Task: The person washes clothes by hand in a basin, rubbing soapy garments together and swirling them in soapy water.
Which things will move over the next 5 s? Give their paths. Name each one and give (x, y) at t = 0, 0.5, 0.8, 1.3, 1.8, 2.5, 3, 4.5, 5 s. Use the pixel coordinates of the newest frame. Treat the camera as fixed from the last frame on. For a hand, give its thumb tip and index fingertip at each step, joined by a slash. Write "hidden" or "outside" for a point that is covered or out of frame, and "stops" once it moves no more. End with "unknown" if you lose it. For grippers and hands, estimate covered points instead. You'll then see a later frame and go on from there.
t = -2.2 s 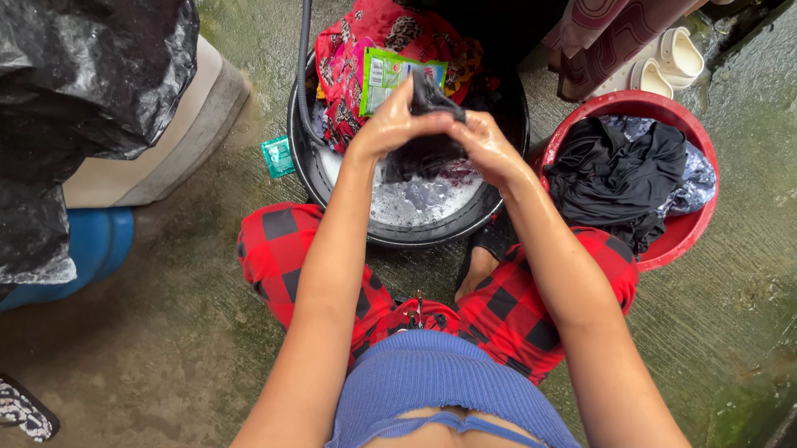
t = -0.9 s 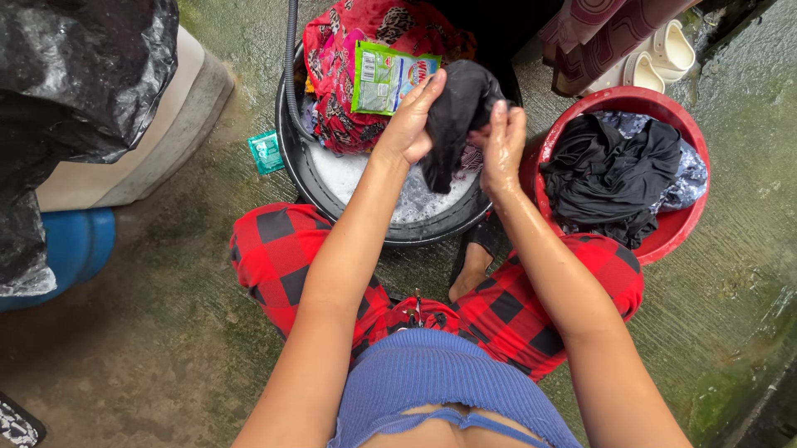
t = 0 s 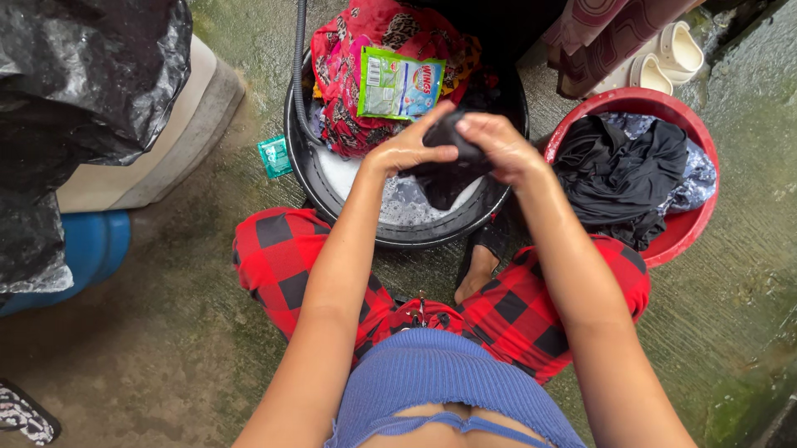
small black garment: (453, 152) (466, 126) (459, 148) (485, 109) (488, 160) (398, 204) (394, 204) (406, 189) (467, 175)
left hand: (450, 158)/(447, 105) (533, 148)/(515, 139) (457, 104)/(443, 108) (452, 174)/(446, 149) (509, 174)/(489, 149) (410, 238)/(412, 216) (409, 234)/(404, 196) (414, 222)/(404, 174) (463, 169)/(474, 156)
right hand: (462, 126)/(455, 133) (488, 97)/(447, 112) (469, 114)/(454, 126) (539, 97)/(511, 97) (480, 139)/(459, 143) (430, 226)/(422, 214) (401, 199)/(398, 205) (431, 184)/(431, 184) (482, 150)/(464, 154)

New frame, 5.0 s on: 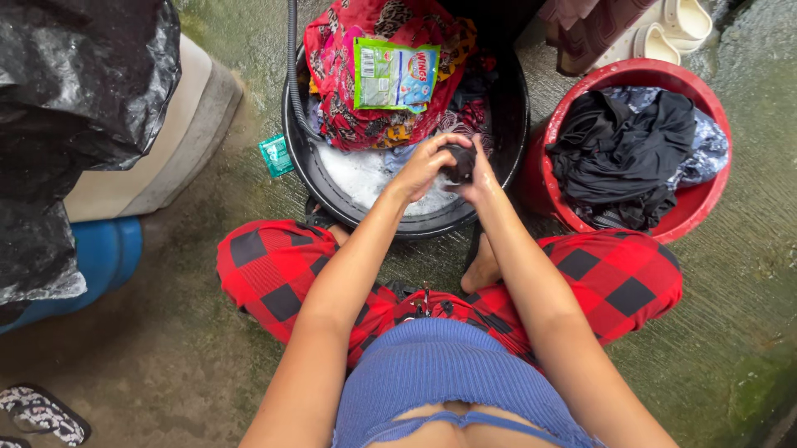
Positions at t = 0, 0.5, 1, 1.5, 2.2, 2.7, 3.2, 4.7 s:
small black garment: (458, 163) (449, 140) (512, 125) (576, 126) (570, 149) stops
light blue garment: (401, 158) (401, 158) (401, 158) (401, 158) (401, 158) (411, 167) (404, 176) (414, 191)
left hand: (455, 157)/(466, 143) (440, 126)/(443, 130) (504, 123)/(495, 120) (538, 162)/(554, 132) (431, 187)/(438, 171) (407, 182)/(408, 166) (412, 184)/(391, 163) (410, 166)/(411, 165)
right hand: (475, 136)/(457, 142) (437, 130)/(451, 132) (525, 115)/(525, 126) (541, 161)/(570, 130) (442, 183)/(438, 170) (421, 168)/(425, 163) (415, 218)/(417, 212) (423, 172)/(424, 175)

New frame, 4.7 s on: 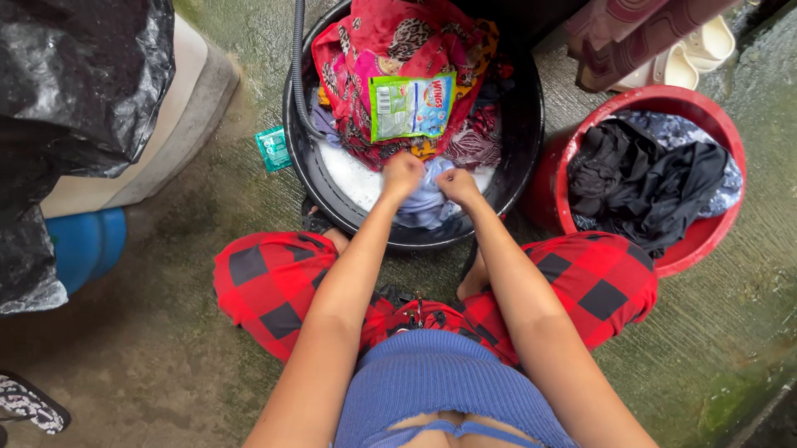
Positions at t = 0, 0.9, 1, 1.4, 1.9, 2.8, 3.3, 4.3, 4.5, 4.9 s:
light blue garment: (427, 197) (415, 202) (415, 202) (415, 202) (406, 213) (410, 202) (412, 211) (423, 208) (426, 196) (427, 200)
left hand: (421, 165)/(422, 164) (381, 118)/(382, 113) (378, 117)/(377, 111) (395, 150)/(393, 157) (391, 201)/(389, 202) (397, 204)/(397, 200) (403, 189)/(395, 189) (414, 234)/(413, 197) (413, 218)/(400, 199) (418, 217)/(405, 183)
right hand: (436, 173)/(435, 175) (449, 130)/(448, 127) (451, 129)/(451, 122) (426, 154)/(428, 133) (427, 222)/(429, 205) (419, 214)/(432, 189) (416, 193)/(401, 197) (434, 230)/(434, 202) (446, 215)/(440, 195) (446, 193)/(452, 194)

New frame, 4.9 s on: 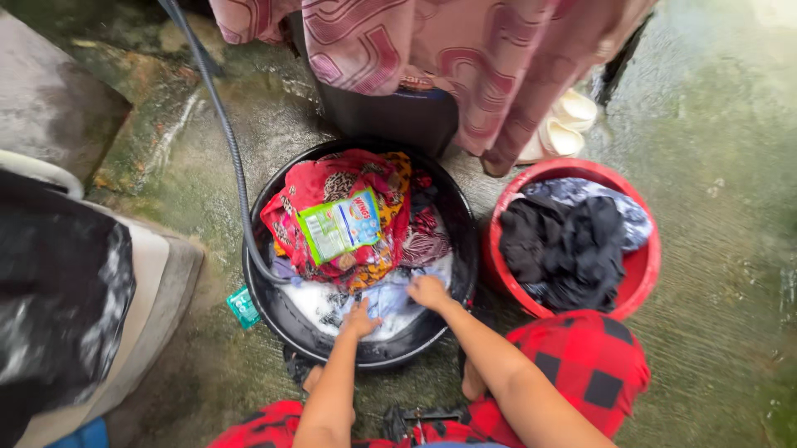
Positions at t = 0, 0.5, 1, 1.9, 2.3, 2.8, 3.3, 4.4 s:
light blue garment: (389, 300) (381, 278) (381, 274) (376, 299) (376, 299) (379, 300) (382, 303) (347, 313)
green Wings detergent packet: (340, 225) (340, 225) (340, 225) (330, 225) (333, 220) (314, 218) stops
left hand: (389, 317)/(367, 289) (350, 249)/(358, 233) (368, 233)/(353, 231) (331, 247)/(336, 247) (338, 246)/(344, 247) (355, 286)/(356, 287) (374, 311)/(357, 292) (328, 292)/(311, 293)
right hand: (404, 287)/(411, 285) (412, 222)/(398, 225) (392, 242)/(385, 253) (366, 239)/(367, 235) (371, 242)/(372, 240) (393, 298)/(383, 274) (397, 306)/(395, 280) (387, 281)/(390, 273)

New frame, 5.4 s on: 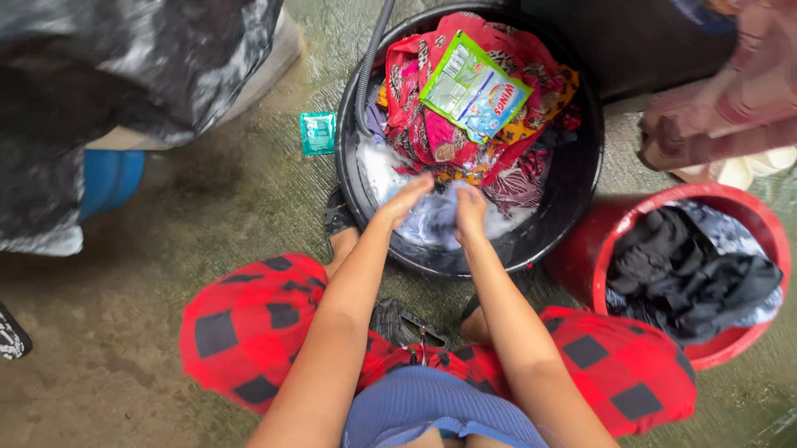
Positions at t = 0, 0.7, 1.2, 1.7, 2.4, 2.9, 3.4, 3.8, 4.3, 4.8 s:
light blue garment: (433, 217) (486, 230) (475, 257) (559, 273) (516, 285) (613, 282) (540, 264) (516, 286) (614, 290) (509, 250)
left hand: (437, 180)/(436, 171) (505, 180)/(506, 158) (507, 143)/(487, 134) (530, 172)/(549, 151) (534, 159)/(526, 157) (508, 209)/(532, 170) (543, 171)/(512, 164) (545, 176)/(530, 178) (505, 195)/(526, 145) (517, 182)/(484, 152)
right hand: (458, 184)/(456, 180) (514, 158)/(486, 160) (470, 208)/(466, 200) (693, 185)/(644, 157) (512, 226)/(552, 164) (789, 220)/(714, 188) (548, 187)/(519, 179) (487, 226)/(502, 187) (745, 222)/(659, 174) (515, 179)/(493, 181)

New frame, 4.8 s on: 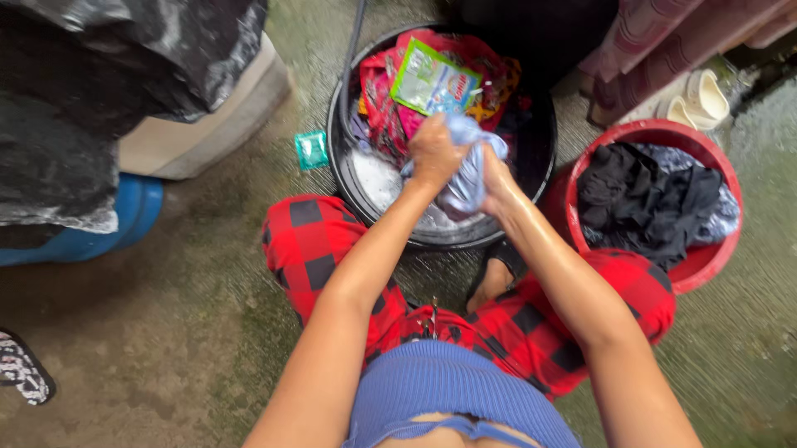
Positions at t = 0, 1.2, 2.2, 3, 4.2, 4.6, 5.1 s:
light blue garment: (466, 164) (491, 145) (455, 163) (465, 166) (473, 156) (478, 153) (481, 139)
left hand: (473, 135)/(444, 117) (498, 121)/(504, 122) (462, 99)/(466, 93) (472, 109)/(476, 117) (486, 120)/(494, 106) (494, 119)/(505, 107) (447, 119)/(452, 100)
right hand: (473, 136)/(458, 144) (524, 100)/(503, 111) (485, 127)/(486, 120) (489, 139)/(500, 107) (462, 171)/(458, 143) (449, 174)/(449, 162) (554, 97)/(508, 99)

